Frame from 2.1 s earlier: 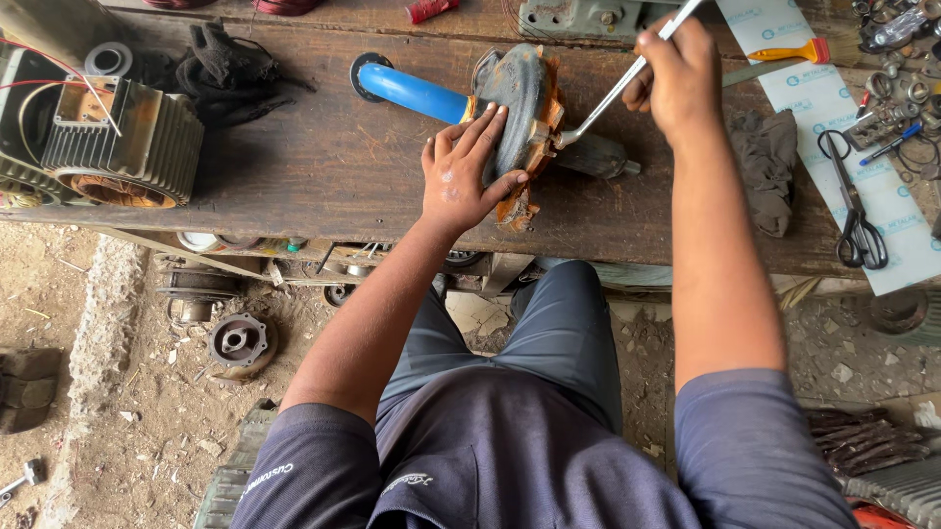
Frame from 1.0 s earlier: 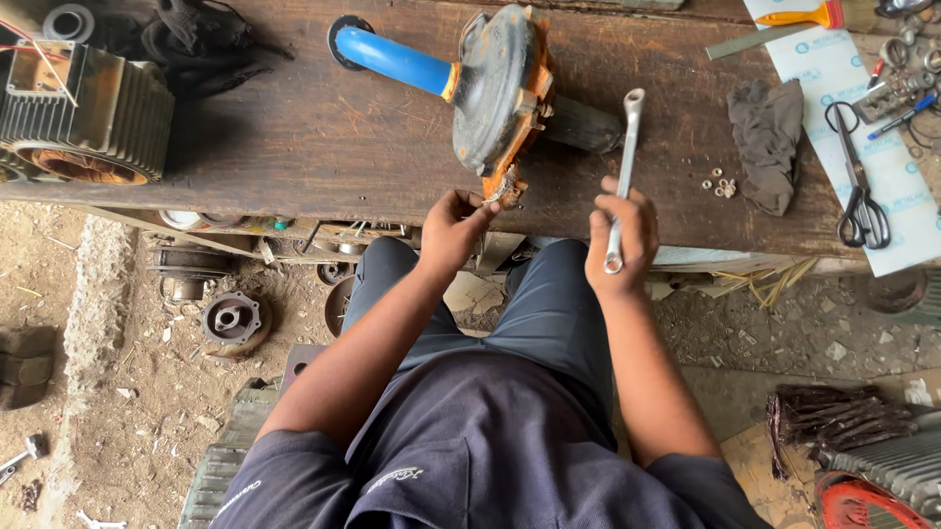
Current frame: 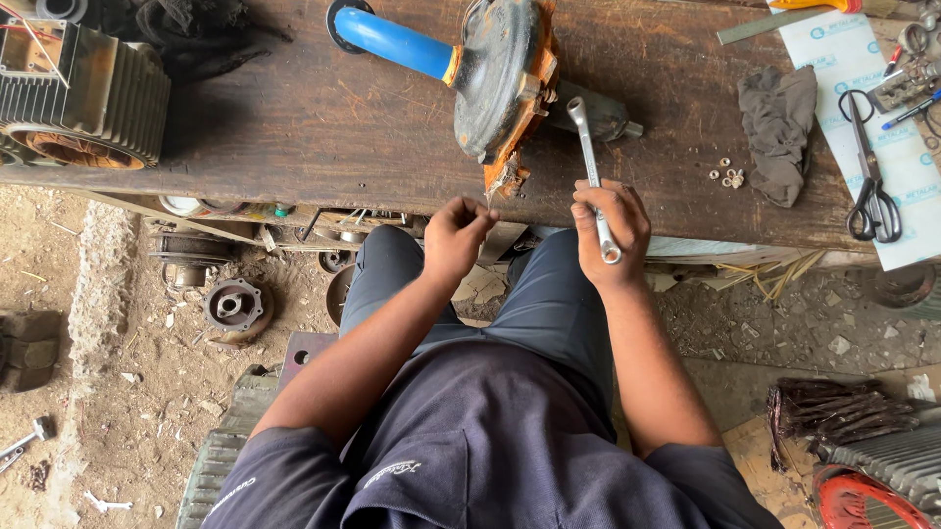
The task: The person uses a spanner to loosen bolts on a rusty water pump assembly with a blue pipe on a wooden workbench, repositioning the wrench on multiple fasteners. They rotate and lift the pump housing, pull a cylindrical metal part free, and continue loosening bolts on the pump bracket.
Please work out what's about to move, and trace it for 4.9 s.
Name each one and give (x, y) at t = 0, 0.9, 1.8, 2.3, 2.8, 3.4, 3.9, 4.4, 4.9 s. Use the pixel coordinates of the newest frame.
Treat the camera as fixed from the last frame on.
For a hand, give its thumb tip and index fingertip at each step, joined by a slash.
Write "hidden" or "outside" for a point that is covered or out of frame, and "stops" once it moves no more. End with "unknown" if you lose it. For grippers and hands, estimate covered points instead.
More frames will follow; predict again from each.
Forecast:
silver ring spanner: (593, 179) (624, 161) (607, 28) (573, 172) (685, 150) (652, 122) stops
small steel bolt: (548, 96) (548, 96) (547, 96) (548, 92) hidden hidden (543, 95) (546, 91) (570, 100)
left hand: (495, 212)/(486, 220) (507, 226)/(493, 208) (536, 126)/(509, 33) (538, 122)/(514, 26) (550, 73)/(549, 69) (549, 81)/(554, 71) (532, 135)/(507, 7) stops
right hand: (576, 200)/(582, 194) (647, 152)/(644, 148) outside/(637, 3) (559, 203)/(562, 189) (671, 162)/(674, 150) (590, 114)/(589, 111) (546, 88)/(548, 91) (549, 94)/(553, 88) (574, 106)/(572, 91)

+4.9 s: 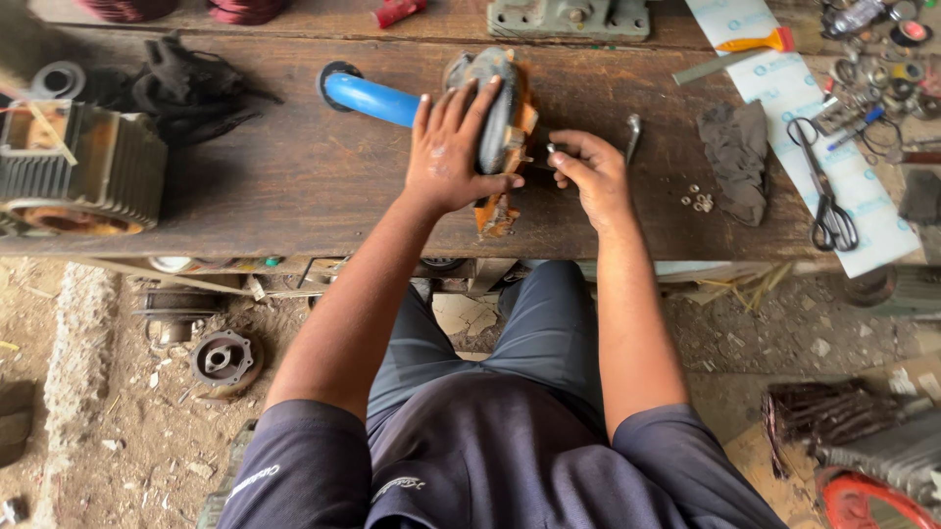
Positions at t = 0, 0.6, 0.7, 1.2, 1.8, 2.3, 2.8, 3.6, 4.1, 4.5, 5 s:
silver ring spanner: (629, 151) (629, 151) (629, 151) (631, 170) (667, 168) (672, 158) (652, 158) (635, 141) (638, 156) (640, 170) (628, 185)
rusty water pump assembly with blue pipe: (494, 121) (504, 128) (503, 127) (506, 133) (497, 129) (496, 125) (496, 132) (495, 129) (501, 161) (505, 149) (505, 131)
small steel bolt: (553, 148) (726, 189) (708, 168) stops
left hand: (522, 189)/(492, 78) (528, 185)/(495, 79) (527, 184)/(496, 80) (498, 133)/(494, 79) (530, 44)/(515, 23) (523, 51)/(518, 44) (425, 84)/(403, 56) (386, 58)/(377, 73) (383, 112)/(331, 86) (396, 75)/(351, 41) (423, 20)/outside
right hand: (558, 155)/(555, 141) (729, 187)/(748, 179) (708, 193)/(729, 186) (606, 175)/(620, 150) (639, 185)/(653, 161) (643, 187)/(667, 155) (633, 170)/(638, 161) (612, 128)/(623, 133) (615, 138)/(614, 143) (615, 156)/(613, 159) (612, 177)/(609, 176)

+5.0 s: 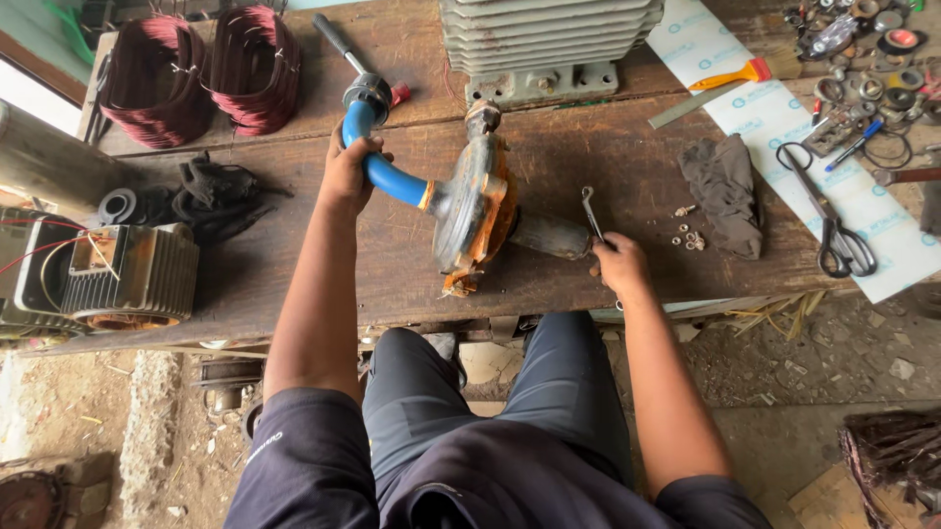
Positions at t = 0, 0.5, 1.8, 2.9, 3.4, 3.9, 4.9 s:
silver ring spanner: (603, 244) (608, 241) (601, 259) (600, 264) (596, 261) (595, 251) (596, 263)
rusty water pump assembly with blue pipe: (475, 209) (486, 245) (474, 222) (478, 257) (476, 207) (479, 217) (480, 235)
left hand: (381, 132)/(362, 97) (370, 203)/(311, 133) (320, 147)/(312, 109) (332, 311)/(311, 242) (289, 228)/(304, 159) (323, 291)/(300, 219) (331, 354)/(303, 278)
right hand: (589, 235)/(589, 233) (598, 240)/(589, 237) (578, 261)/(591, 249) (581, 260)/(589, 258) (572, 252)/(591, 250) (570, 243)/(588, 231) (573, 263)/(585, 246)

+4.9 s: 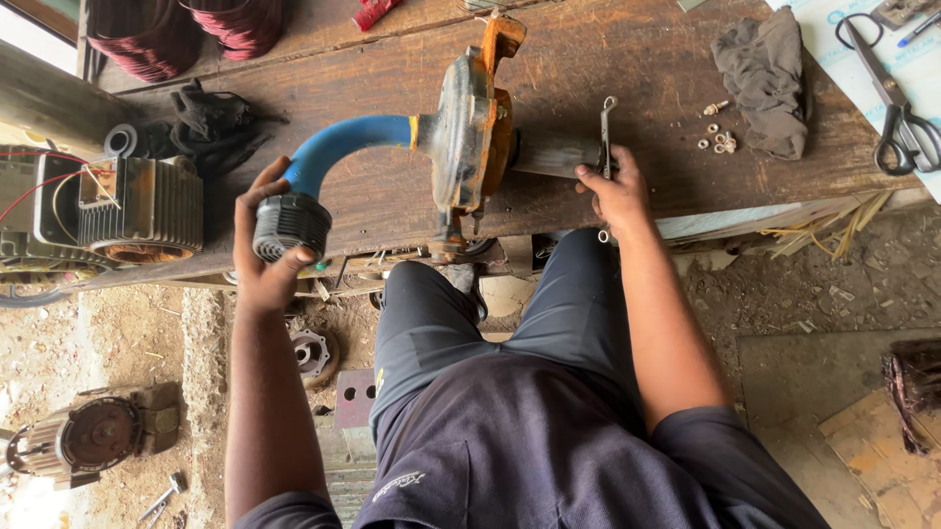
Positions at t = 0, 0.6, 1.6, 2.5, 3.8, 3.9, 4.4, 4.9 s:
silver ring spanner: (606, 168) (603, 143) (591, 108) (490, 30) outside outside (498, 30) (531, 102)
rusty water pump assembly with blue pipe: (470, 135) (451, 128) (423, 122) (379, 135) (369, 132) (369, 132) (374, 149) (388, 154)
left hand: (310, 254)/(282, 182) (256, 226)/(252, 194) (235, 226)/(248, 198) (276, 277)/(291, 258) (308, 242)/(282, 241) (314, 249)/(286, 248) (327, 264)/(300, 259) (320, 242)/(297, 239)
right hand: (579, 169)/(595, 150) (565, 155)/(585, 149) (554, 125)/(580, 108) (476, 68)/(496, 39) (465, 39)/outside (461, 31)/outside (471, 70)/(504, 31) (495, 134)/(531, 92)

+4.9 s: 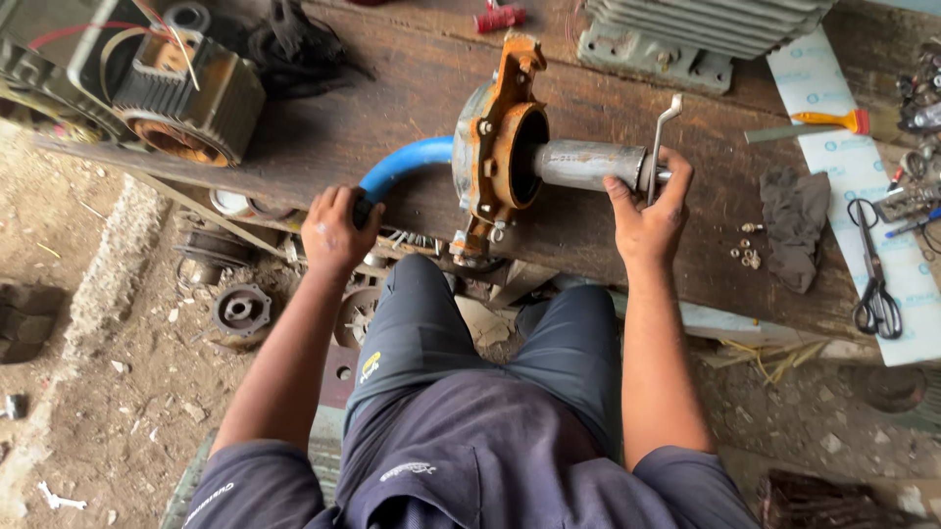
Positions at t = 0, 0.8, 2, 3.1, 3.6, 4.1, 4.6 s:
silver ring spanner: (653, 165) (666, 107) (654, 179) (596, 222) (611, 223) (539, 74) (516, 63)
rusty water pump assembly with blue pipe: (497, 154) (501, 132) (494, 130) stops
left hand: (380, 207)/(359, 195) (401, 223)/(379, 216) (441, 171)/(423, 123) (517, 49)/(511, 22) (505, 19)/(508, 17) (501, 14)/(505, 9) (501, 13)/(492, 3)
right hand: (606, 178)/(655, 156) (620, 117)/(659, 105) (646, 195)/(666, 172) (602, 227)/(598, 204) (584, 208)/(583, 204) (532, 66)/(532, 78) (509, 57)/(509, 73)

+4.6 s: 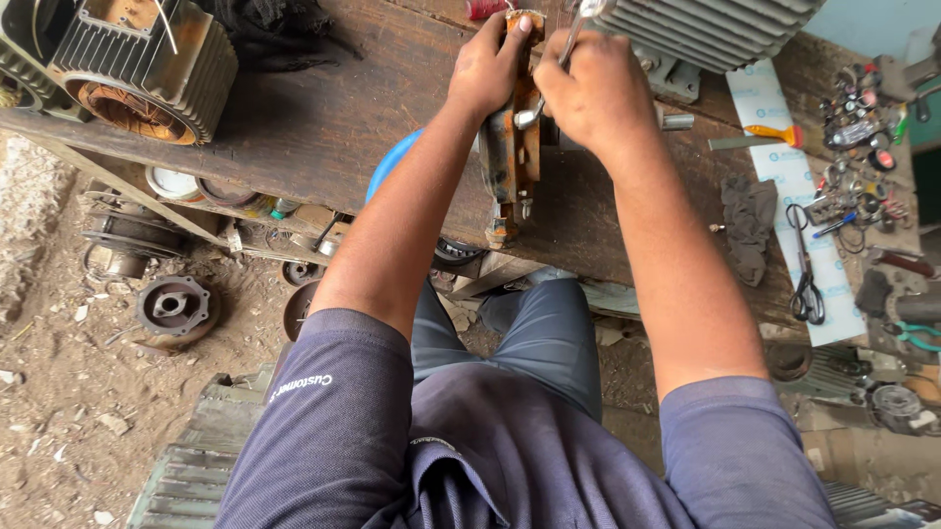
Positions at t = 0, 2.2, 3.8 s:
silver ring spanner: (559, 65) outside (553, 190)
right hand: (554, 58)/(548, 74) outside (554, 247)/(556, 240)

